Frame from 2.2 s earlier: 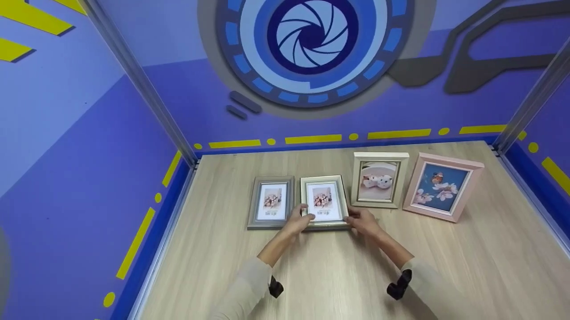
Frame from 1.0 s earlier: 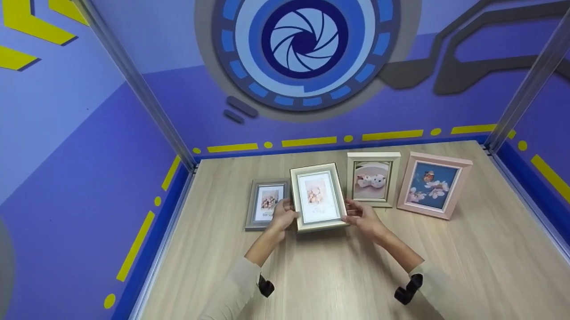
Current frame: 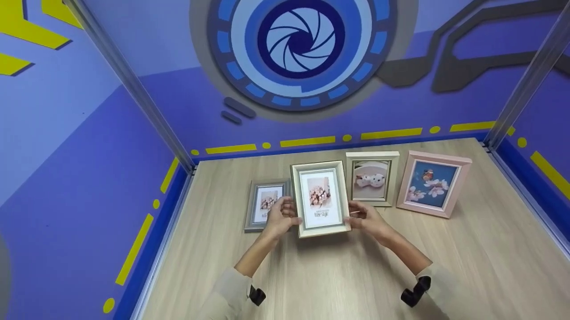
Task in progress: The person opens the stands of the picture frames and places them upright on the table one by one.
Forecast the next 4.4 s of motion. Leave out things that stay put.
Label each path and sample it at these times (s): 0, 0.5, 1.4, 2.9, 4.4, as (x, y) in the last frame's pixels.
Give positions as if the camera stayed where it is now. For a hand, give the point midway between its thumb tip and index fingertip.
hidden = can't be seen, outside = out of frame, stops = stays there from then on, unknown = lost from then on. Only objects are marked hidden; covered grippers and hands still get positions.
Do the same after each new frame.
gold picture frame: (320, 198) (338, 203) (357, 212) (365, 215) (360, 215)
left hand: (302, 214) (326, 218) (357, 222) (352, 228) (352, 224)
right hand: (348, 214) (356, 210) (353, 221) (355, 223) (358, 223)

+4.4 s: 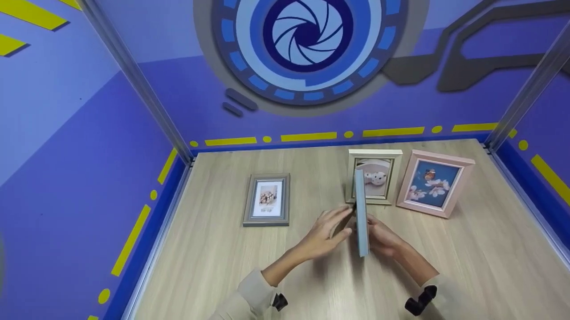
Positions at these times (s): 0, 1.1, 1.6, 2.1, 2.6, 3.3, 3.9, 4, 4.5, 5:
gold picture frame: (361, 212) (343, 207) (329, 203) (319, 185) (318, 176) (316, 170) stops
left hand: (353, 222) (325, 212) (307, 212) (301, 201) (301, 193) (300, 186) (288, 193) (280, 194) (248, 204) (252, 208)
right hand: (358, 221) (363, 216) (356, 211) (348, 197) (345, 194) (341, 195) (346, 207) (344, 211) (309, 219) (292, 220)

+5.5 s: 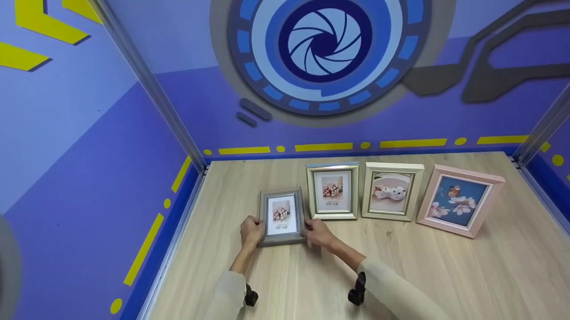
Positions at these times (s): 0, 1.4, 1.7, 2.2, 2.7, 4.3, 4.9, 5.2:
silver-gray picture frame: (281, 216) (277, 209) (282, 203) (312, 201) (339, 210) (374, 226) stops
left hand: (265, 226) (258, 223) (262, 219) (288, 212) (313, 215) (371, 244) (369, 247) (361, 242)
right hand: (305, 230) (306, 219) (313, 214) (344, 217) (367, 226) (365, 238) (367, 238) (370, 236)

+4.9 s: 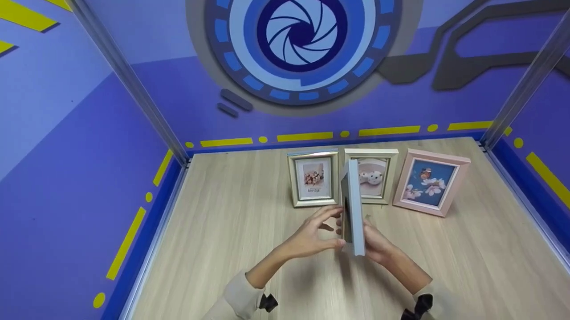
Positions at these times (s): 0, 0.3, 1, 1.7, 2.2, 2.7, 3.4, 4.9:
silver-gray picture frame: (353, 207) (353, 207) (355, 211) (345, 217) (335, 225) (320, 221) (295, 211) (260, 189)
left hand: (347, 227) (340, 222) (334, 220) (341, 228) (328, 236) (304, 234) (276, 221) (245, 198)
right hand: (346, 220) (349, 218) (352, 223) (350, 221) (352, 222) (345, 219) (323, 213) (285, 198)

